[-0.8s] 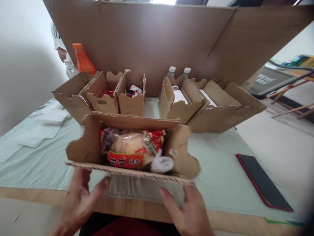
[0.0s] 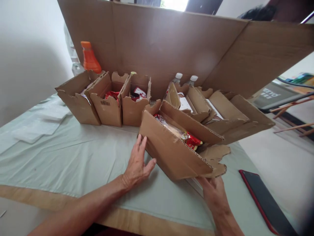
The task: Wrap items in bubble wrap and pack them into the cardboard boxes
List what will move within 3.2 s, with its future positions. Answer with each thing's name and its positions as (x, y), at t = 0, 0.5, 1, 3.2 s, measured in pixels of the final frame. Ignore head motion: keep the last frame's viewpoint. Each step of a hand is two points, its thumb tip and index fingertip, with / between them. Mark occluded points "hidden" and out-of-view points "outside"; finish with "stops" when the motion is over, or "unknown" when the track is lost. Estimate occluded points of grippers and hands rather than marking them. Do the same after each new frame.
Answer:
cardboard box with clear and red snack bag: (179, 144) (177, 140) (162, 119) (158, 95)
left hand: (153, 160)/(146, 137) (157, 176)/(150, 137) (141, 142)/(134, 129) (116, 177)/(108, 152)
right hand: (193, 169)/(196, 158) (179, 168)/(180, 170) (166, 153)/(166, 155) unknown

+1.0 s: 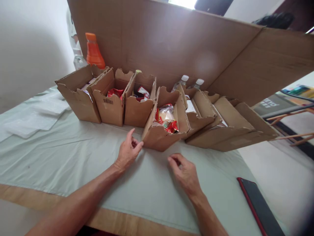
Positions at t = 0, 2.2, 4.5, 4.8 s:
cardboard box with clear and red snack bag: (166, 121) (168, 91) stops
long bubble wrap strip: (53, 107) (53, 107) (51, 102) (50, 100)
left hand: (144, 144)/(137, 129) (117, 180)/(110, 153) (42, 113)/(47, 105) (40, 105)/(48, 100)

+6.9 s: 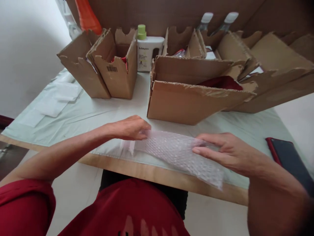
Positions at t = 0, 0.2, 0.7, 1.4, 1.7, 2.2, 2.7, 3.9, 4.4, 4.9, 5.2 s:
long bubble wrap strip: (174, 152) (169, 150) (163, 147) (160, 146) (160, 147) (111, 148) (117, 132) (121, 132) (121, 131) (122, 134) (123, 140)
left hand: (144, 136)/(144, 139) (128, 132)/(130, 134) (128, 129)/(131, 115) (124, 135)/(128, 125) (124, 132)/(125, 131) (92, 159)/(100, 150) (95, 163)/(103, 153) (108, 160)/(114, 153) (111, 152)/(113, 143) (111, 150)/(114, 141) (112, 153)/(116, 146)
right hand: (189, 147)/(194, 153) (198, 147)/(200, 151) (193, 135)/(194, 124) (213, 150)/(209, 140) (201, 144)/(200, 146) (126, 109)/(120, 109) (136, 150)/(124, 137) (127, 155)/(121, 153) (128, 154)/(122, 152) (129, 155)/(125, 148) (131, 152)/(129, 146)

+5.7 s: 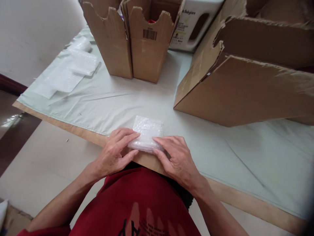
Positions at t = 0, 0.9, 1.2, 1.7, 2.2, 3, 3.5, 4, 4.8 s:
cardboard box with maroon and white pouch: (248, 77) (248, 77) (248, 77) (256, 89) (261, 79) (210, 125) (230, 100) (169, 82) (181, 70)
long bubble wrap strip: (146, 135) (157, 155) (193, 158) outside (224, 102) (210, 32) stops
left hand: (136, 147)/(140, 135) (159, 154)/(150, 125) (187, 145)/(208, 112) (221, 95)/(239, 96) (212, 95)/(258, 79) (169, 135)/(160, 116) (185, 131)/(175, 96) (169, 144)/(153, 116) (172, 140)/(168, 114)
right hand: (155, 145)/(152, 139) (169, 172)/(167, 143) (213, 169)/(203, 155) outside (285, 89)/(273, 82) (271, 152)/(252, 136) (286, 117)/(271, 99) (221, 60)/(227, 39) (226, 67)/(232, 51)

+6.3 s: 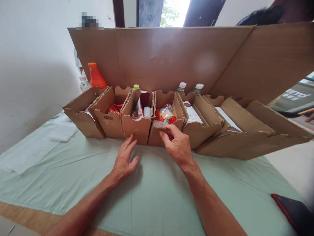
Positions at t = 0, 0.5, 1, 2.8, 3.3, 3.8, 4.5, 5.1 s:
cardboard box with clear and red snack bag: (166, 119) (165, 104) stops
cardboard box with maroon and white pouch: (138, 118) (138, 103) stops
barcoded cardboard box with red packet: (112, 113) (112, 113) (106, 114) (174, 146) (172, 146) (171, 145) (156, 145) (156, 145)
short bubble wrap strip: (63, 132) (63, 132) (63, 132) (63, 132) (59, 131) (65, 149) (90, 175) (96, 193)
left hand: (134, 157)/(138, 142) (137, 159)/(141, 144) (125, 170)/(128, 154) (128, 167)/(130, 150) (55, 145)/(63, 137) (65, 160)/(71, 158) (75, 169)/(73, 160) (75, 185)/(76, 162)
right hand: (162, 133)/(161, 128) (135, 144)/(130, 143) (112, 114)/(107, 114) (173, 175)/(176, 171) unknown

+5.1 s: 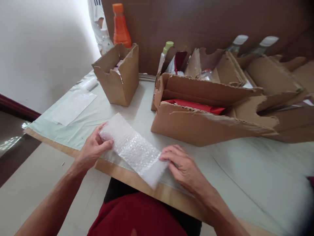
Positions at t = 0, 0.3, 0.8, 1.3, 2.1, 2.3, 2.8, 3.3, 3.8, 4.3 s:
short bubble wrap strip: (133, 148) (185, 164) (200, 166) (198, 165) (138, 154) (133, 144) (129, 136) (125, 137) (124, 140) (126, 143)
left hand: (116, 140)/(111, 123) (142, 160)/(135, 140) (167, 161)/(172, 156) (156, 149)/(156, 147) (128, 120)/(133, 113) (128, 127)/(133, 117) (125, 149)/(128, 139) (125, 160)/(130, 151) (125, 154)/(127, 146) (123, 147)/(124, 140)
right hand: (172, 159)/(160, 159) (229, 171)/(210, 164) (181, 167)/(169, 159) (234, 175)/(226, 162) (144, 184)/(135, 171) (138, 171)/(135, 158) (150, 163)/(149, 150) (141, 156)/(133, 155) (141, 156)/(136, 153) (141, 154)/(136, 149)

